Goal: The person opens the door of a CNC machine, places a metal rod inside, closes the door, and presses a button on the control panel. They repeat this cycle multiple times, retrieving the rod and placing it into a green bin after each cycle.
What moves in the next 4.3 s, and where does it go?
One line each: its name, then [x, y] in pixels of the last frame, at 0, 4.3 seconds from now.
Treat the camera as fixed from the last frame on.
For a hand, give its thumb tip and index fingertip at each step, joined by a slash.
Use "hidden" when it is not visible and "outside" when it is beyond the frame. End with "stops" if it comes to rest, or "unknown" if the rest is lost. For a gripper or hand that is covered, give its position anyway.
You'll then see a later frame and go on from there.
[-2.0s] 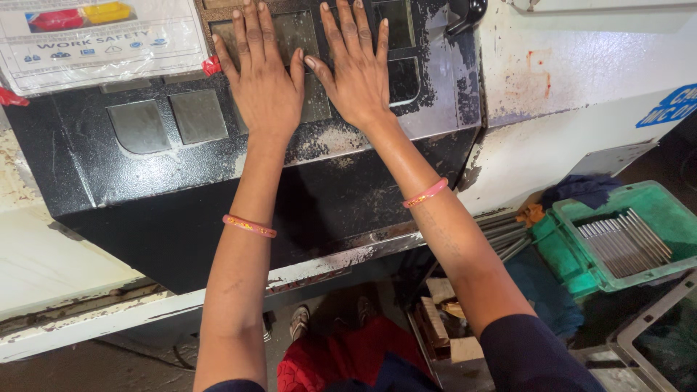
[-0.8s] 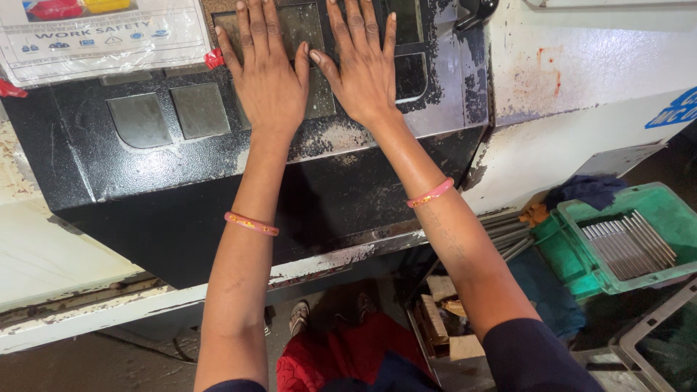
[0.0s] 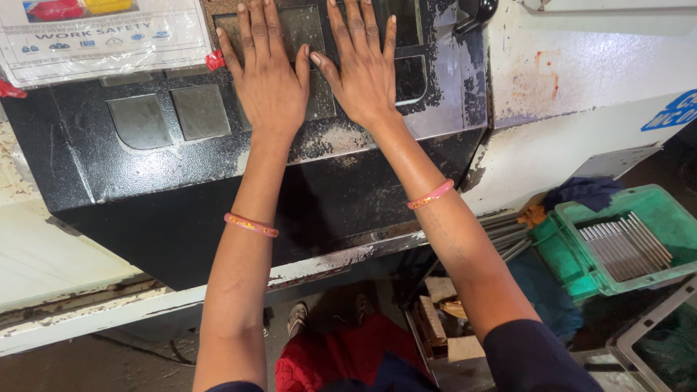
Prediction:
right hand: [314, 55]/outside [371, 184]/[358, 185]

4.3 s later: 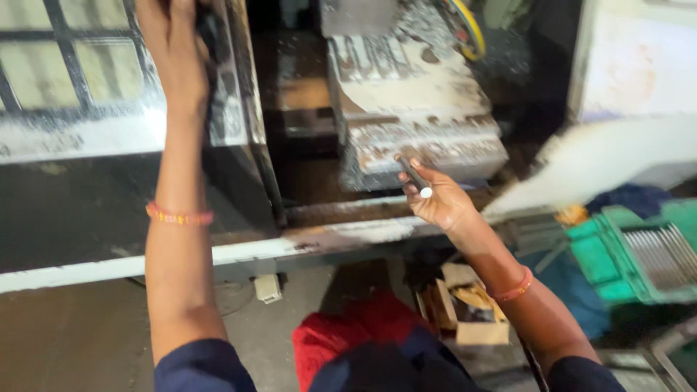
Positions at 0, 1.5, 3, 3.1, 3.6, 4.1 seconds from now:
unmachined metal rod: [415, 177] outside outside stops
right hand: [417, 163]/[403, 163] outside outside outside outside [258, 6]/outside

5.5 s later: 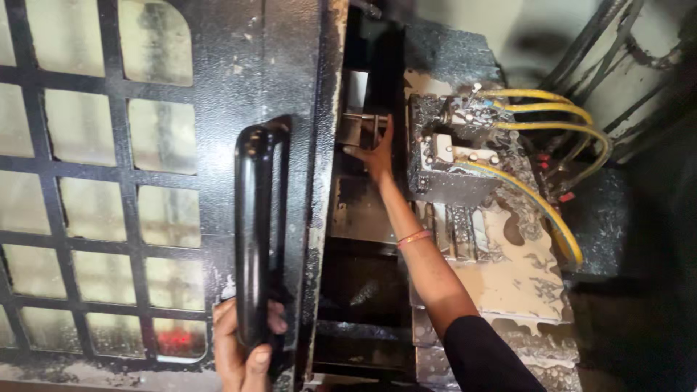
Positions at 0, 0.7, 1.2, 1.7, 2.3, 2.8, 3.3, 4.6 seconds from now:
black sliding machine door with grid window: [98, 256] [77, 227] [111, 235] [259, 228] [339, 216] [368, 216] [427, 281] [427, 281]
shiny machined metal rod: [376, 131] [389, 164] [527, 279] outside outside outside outside outside
left hand: [267, 348]/[263, 307] [272, 315]/[265, 267] [325, 322]/[305, 272] [486, 304]/[466, 259] [612, 318]/[618, 267] [660, 327]/[690, 280] [618, 344]/[597, 311] outside
right hand: [341, 146]/[390, 103] [371, 166]/[392, 134] [502, 258]/[526, 233] outside outside outside outside outside

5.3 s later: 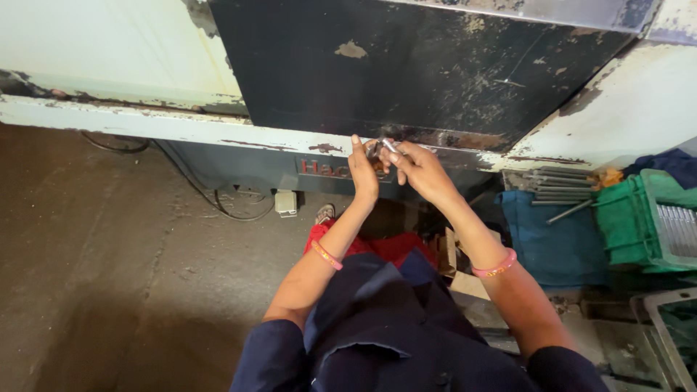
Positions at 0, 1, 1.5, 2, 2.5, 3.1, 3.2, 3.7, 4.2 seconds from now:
shiny machined metal rod: [393, 150] [465, 181] [580, 267] outside outside outside outside outside outside
slotted metal gauge plate: [374, 152] [444, 172] [510, 214] [539, 257] [547, 264] stops
left hand: [351, 135]/[388, 143] [425, 154]/[449, 171] [499, 185]/[512, 215] [554, 235]/[551, 257] [547, 253]/[537, 242] [398, 204]/[403, 205] [386, 201]/[390, 202] [404, 195]/[409, 191] [348, 172]/[355, 168]
right hand: [391, 155]/[387, 159] [446, 186]/[446, 182] [562, 253]/[542, 257] [674, 303]/[669, 295] [692, 287]/outside outside outside [688, 202]/outside [522, 1]/outside

